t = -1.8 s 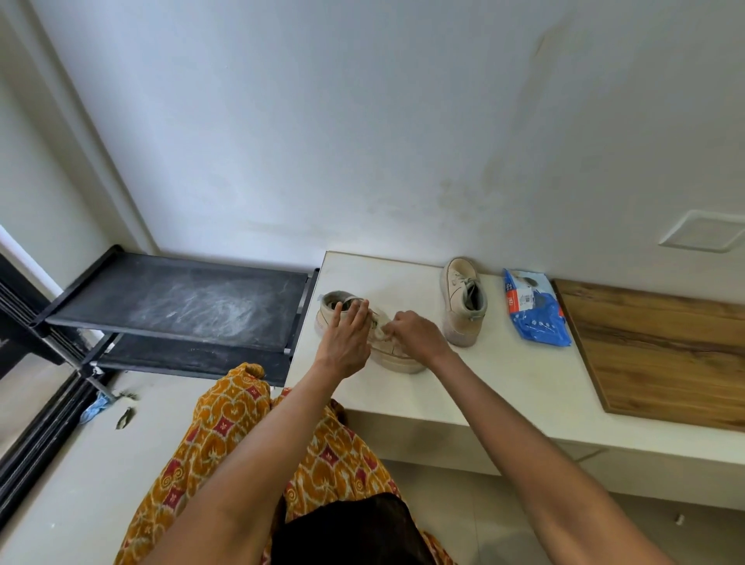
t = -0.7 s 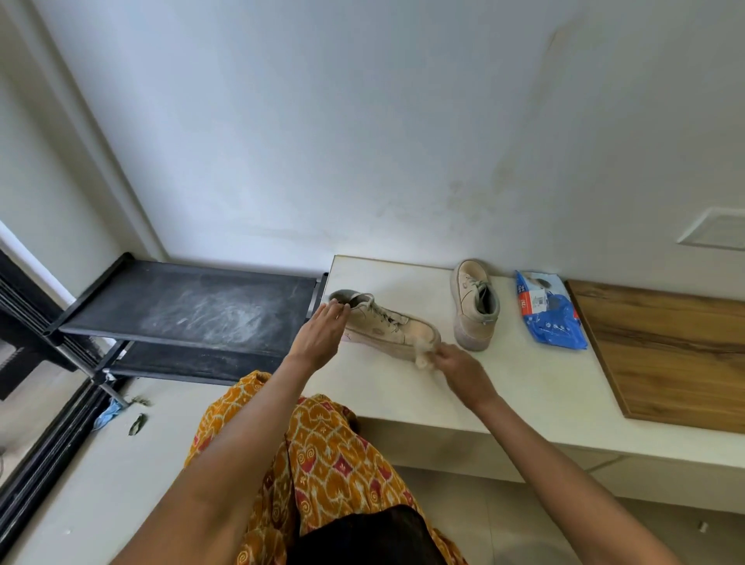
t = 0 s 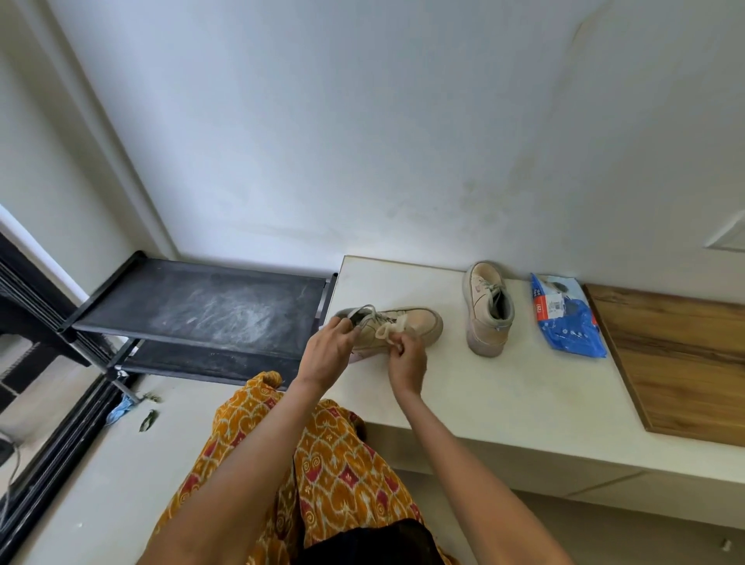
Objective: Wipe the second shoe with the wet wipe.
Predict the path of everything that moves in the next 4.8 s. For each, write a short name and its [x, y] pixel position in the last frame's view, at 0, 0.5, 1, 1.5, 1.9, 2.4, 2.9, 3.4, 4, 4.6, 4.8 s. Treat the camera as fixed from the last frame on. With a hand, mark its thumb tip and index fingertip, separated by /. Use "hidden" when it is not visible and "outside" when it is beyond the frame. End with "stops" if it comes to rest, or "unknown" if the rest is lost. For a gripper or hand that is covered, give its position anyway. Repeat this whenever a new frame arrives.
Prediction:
beige lace-up sneaker: [380, 332] [375, 331] [381, 327] [386, 319] [384, 313] [380, 314] [384, 311] [381, 308] [381, 310] [382, 309] [375, 311]
crumpled white wet wipe: [390, 332] [383, 314] [433, 313] [423, 320] [413, 314] [419, 314] [399, 318] [395, 313] [390, 290] [397, 297] [395, 310]
left hand: [350, 355]/[358, 340] [341, 340]/[349, 332] [335, 354]/[354, 340] [358, 343]/[368, 329] [362, 343]/[373, 335] [354, 337]/[359, 325] [372, 352]/[380, 337] [368, 358]/[379, 338] [372, 357]/[380, 337] [370, 360]/[379, 338] [367, 362]/[380, 338]
right hand: [396, 346]/[392, 340] [390, 326]/[384, 315] [434, 321]/[432, 318] [425, 322]/[418, 326] [410, 318]/[410, 317] [423, 313]/[420, 318] [407, 329]/[402, 328] [400, 330]/[393, 322] [392, 289]/[395, 308] [404, 305]/[401, 313] [404, 327]/[391, 321]

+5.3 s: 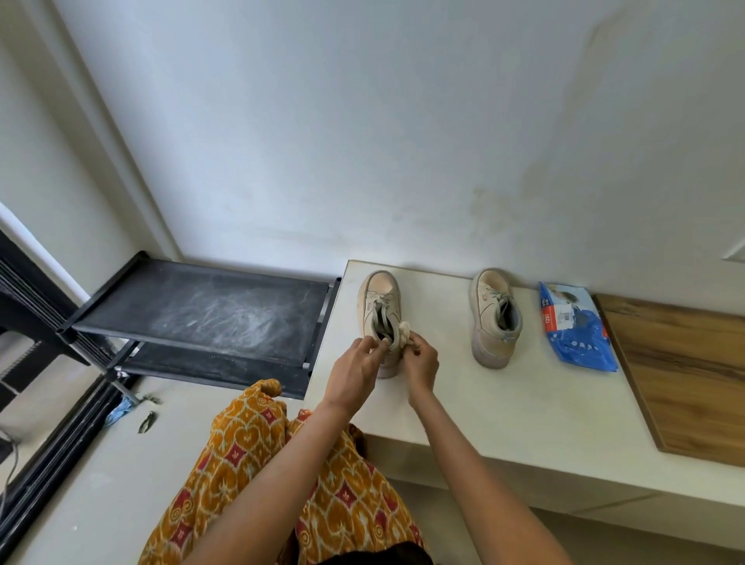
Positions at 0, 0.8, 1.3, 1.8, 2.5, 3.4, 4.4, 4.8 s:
beige lace-up sneaker: [381, 318] [391, 316] [392, 317] [389, 314] [390, 308] [392, 309] [398, 311] [404, 306]
crumpled white wet wipe: [404, 334] [412, 374] [427, 359] [404, 328] [383, 299] [376, 327] [390, 322] [388, 313]
left hand: [372, 373]/[385, 347] [388, 367]/[413, 344] [395, 349]/[415, 333] [406, 344]/[406, 341] [383, 323]/[388, 307] [386, 328]/[378, 321] [391, 331]/[394, 323] [387, 310]/[381, 292]
right hand: [408, 349]/[400, 333] [416, 379]/[414, 374] [431, 364]/[428, 356] [409, 350]/[405, 352] [407, 339]/[408, 329] [408, 341]/[410, 326] [423, 344]/[414, 331] [428, 337]/[422, 328]

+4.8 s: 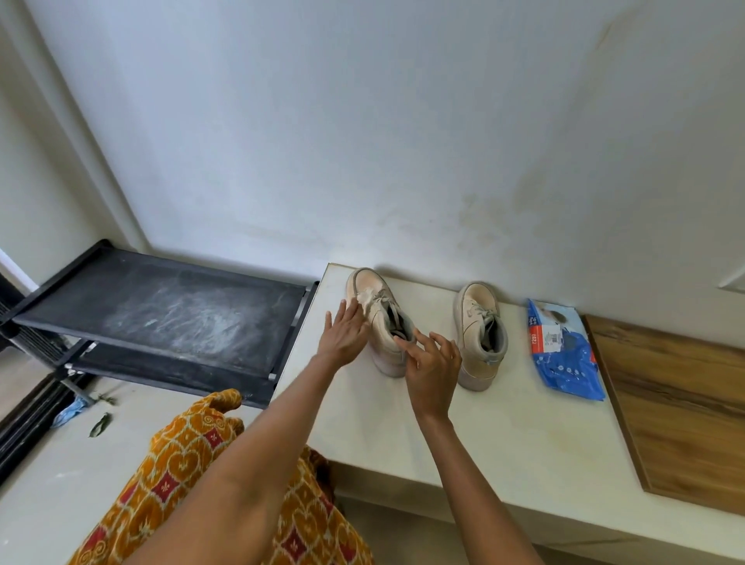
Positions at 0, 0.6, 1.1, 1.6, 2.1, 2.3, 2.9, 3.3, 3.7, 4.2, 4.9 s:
beige lace-up sneaker: [381, 319] [383, 317] [388, 311] [393, 311] [371, 318] [374, 317] [366, 314] stops
crumpled white wet wipe: [364, 325] [364, 311] [363, 299] [388, 286] [340, 311] [349, 308] [343, 306] [344, 300] [337, 294] [295, 285] [304, 290]
left hand: [364, 321]/[360, 300] [357, 312]/[368, 300] [358, 303]/[362, 295] [384, 295]/[386, 294] [335, 318]/[333, 303] [343, 326]/[343, 303] [334, 325]/[340, 307] [350, 335]/[341, 298] [339, 324]/[330, 294] [300, 295]/[301, 299] [303, 303]/[305, 307]
right hand: [405, 354]/[399, 344] [422, 341]/[412, 334] [408, 344]/[424, 325] [418, 319]/[416, 323] [420, 316]/[414, 314] [420, 315]/[414, 314] [394, 328]/[396, 312] stops

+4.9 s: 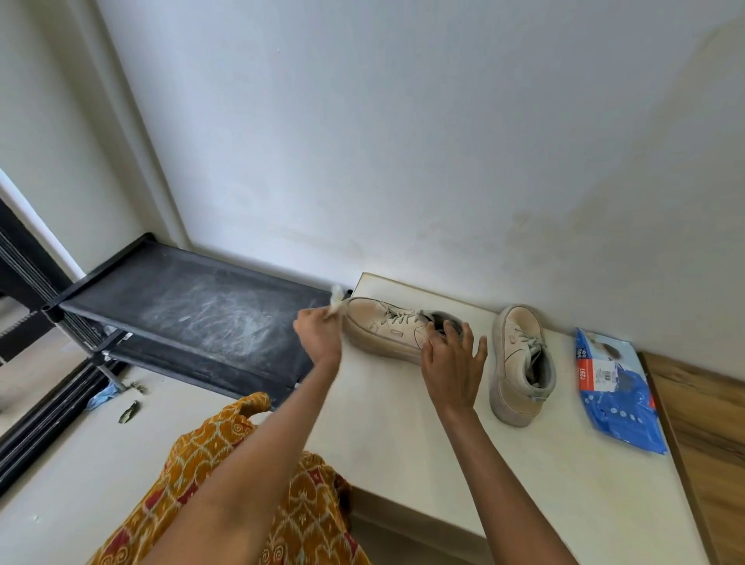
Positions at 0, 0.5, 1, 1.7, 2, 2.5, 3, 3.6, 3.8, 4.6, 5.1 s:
beige lace-up sneaker: [398, 330] [396, 331] [397, 327] [407, 329] [389, 325] [408, 328] [401, 332] [400, 332] [397, 331] [400, 338] [397, 360]
crumpled white wet wipe: [338, 299] [347, 323] [409, 344] [397, 315] [414, 310] [417, 319] [370, 324] [356, 310] [351, 299] [443, 354] [433, 345]
left hand: [335, 314]/[337, 317] [345, 343]/[350, 331] [409, 354]/[411, 363] [400, 321]/[401, 322] [420, 318]/[422, 319] [415, 327]/[416, 320] [362, 324]/[362, 331] [345, 316]/[342, 321] [348, 308]/[347, 310] [416, 321]/[426, 311] [420, 328]/[423, 318]
right hand: [430, 343]/[433, 331] [428, 343]/[432, 332] [428, 340]/[433, 331] [427, 338]/[433, 331] [427, 347]/[430, 332] [428, 341]/[431, 330] [430, 342]/[433, 332] [431, 339]/[433, 332] [425, 343]/[426, 323] [450, 348]/[461, 340] [421, 356]/[422, 341]

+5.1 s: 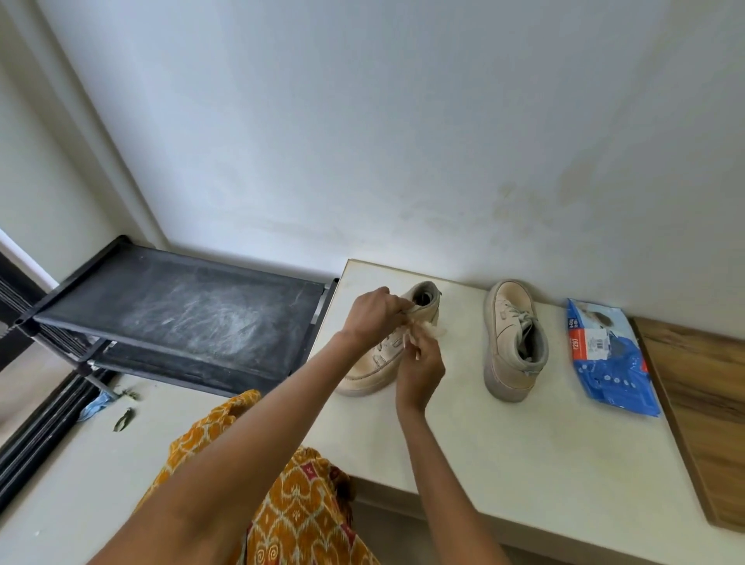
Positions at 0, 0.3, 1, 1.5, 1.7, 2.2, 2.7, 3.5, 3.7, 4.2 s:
beige lace-up sneaker: [388, 346] [386, 344] [381, 345] [384, 341] [382, 341] [386, 340] [385, 340] [387, 337] [384, 341] [375, 337]
crumpled white wet wipe: [424, 327] [430, 307] [416, 310] [421, 327] [428, 296] [424, 299] [428, 304] [393, 356] [401, 358] [383, 342]
left hand: [409, 311]/[412, 301] [397, 311]/[410, 297] [392, 318]/[400, 301] [390, 316]/[399, 301] [390, 317]/[399, 301] [387, 317]/[397, 300] [387, 319]/[396, 301] [394, 310]/[401, 298] [389, 304]/[400, 295] [389, 310]/[396, 298]
right hand: [411, 340]/[412, 324] [429, 312]/[430, 301] [415, 315]/[419, 312] [422, 336]/[424, 329] [433, 302]/[429, 296] [431, 304]/[427, 298] [434, 306]/[427, 302] [398, 358]/[401, 356] [408, 357]/[408, 356] [389, 350]/[387, 342]

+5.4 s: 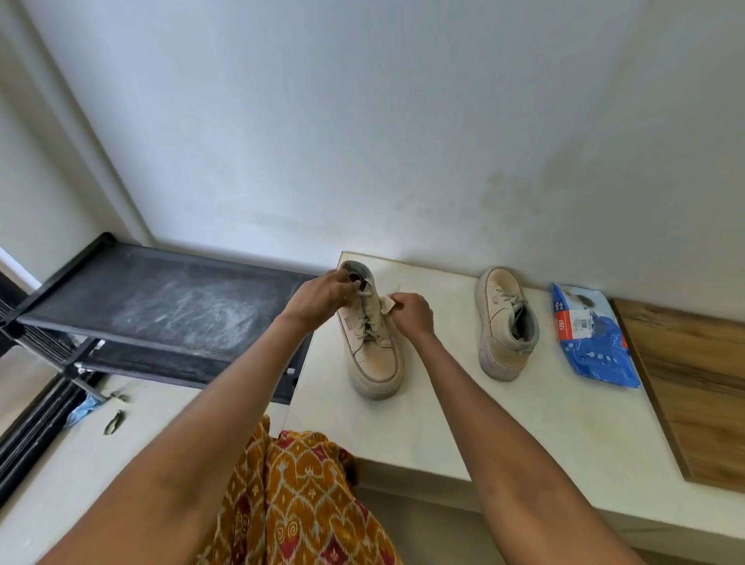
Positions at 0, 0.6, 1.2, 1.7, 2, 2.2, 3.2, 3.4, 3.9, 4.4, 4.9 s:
beige lace-up sneaker: [368, 331] [370, 344] [364, 358] [373, 360] [372, 358] [374, 363] [366, 364] [366, 363] [374, 356] [377, 355] [387, 348]
crumpled white wet wipe: [387, 304] [405, 366] [383, 346] [406, 342] [394, 337] [418, 348] [460, 373] [453, 373] [386, 369] [426, 346] [399, 371]
left hand: [348, 303]/[356, 292] [344, 310]/[345, 307] [335, 339]/[341, 324] [337, 338]/[345, 322] [334, 340]/[343, 323] [333, 340]/[341, 326] [337, 374]/[342, 358] [337, 359]/[342, 344] [349, 351]/[354, 343] [335, 363]/[343, 364] [356, 364]/[368, 370]
right hand: [384, 302]/[380, 307] [420, 365]/[412, 361] [390, 352]/[392, 349] [433, 343]/[416, 338] [417, 355]/[402, 336] [431, 363]/[424, 349] [442, 380]/[438, 377] [431, 379]/[430, 377] [389, 369]/[383, 367] [431, 348]/[430, 347] [401, 372]/[401, 367]

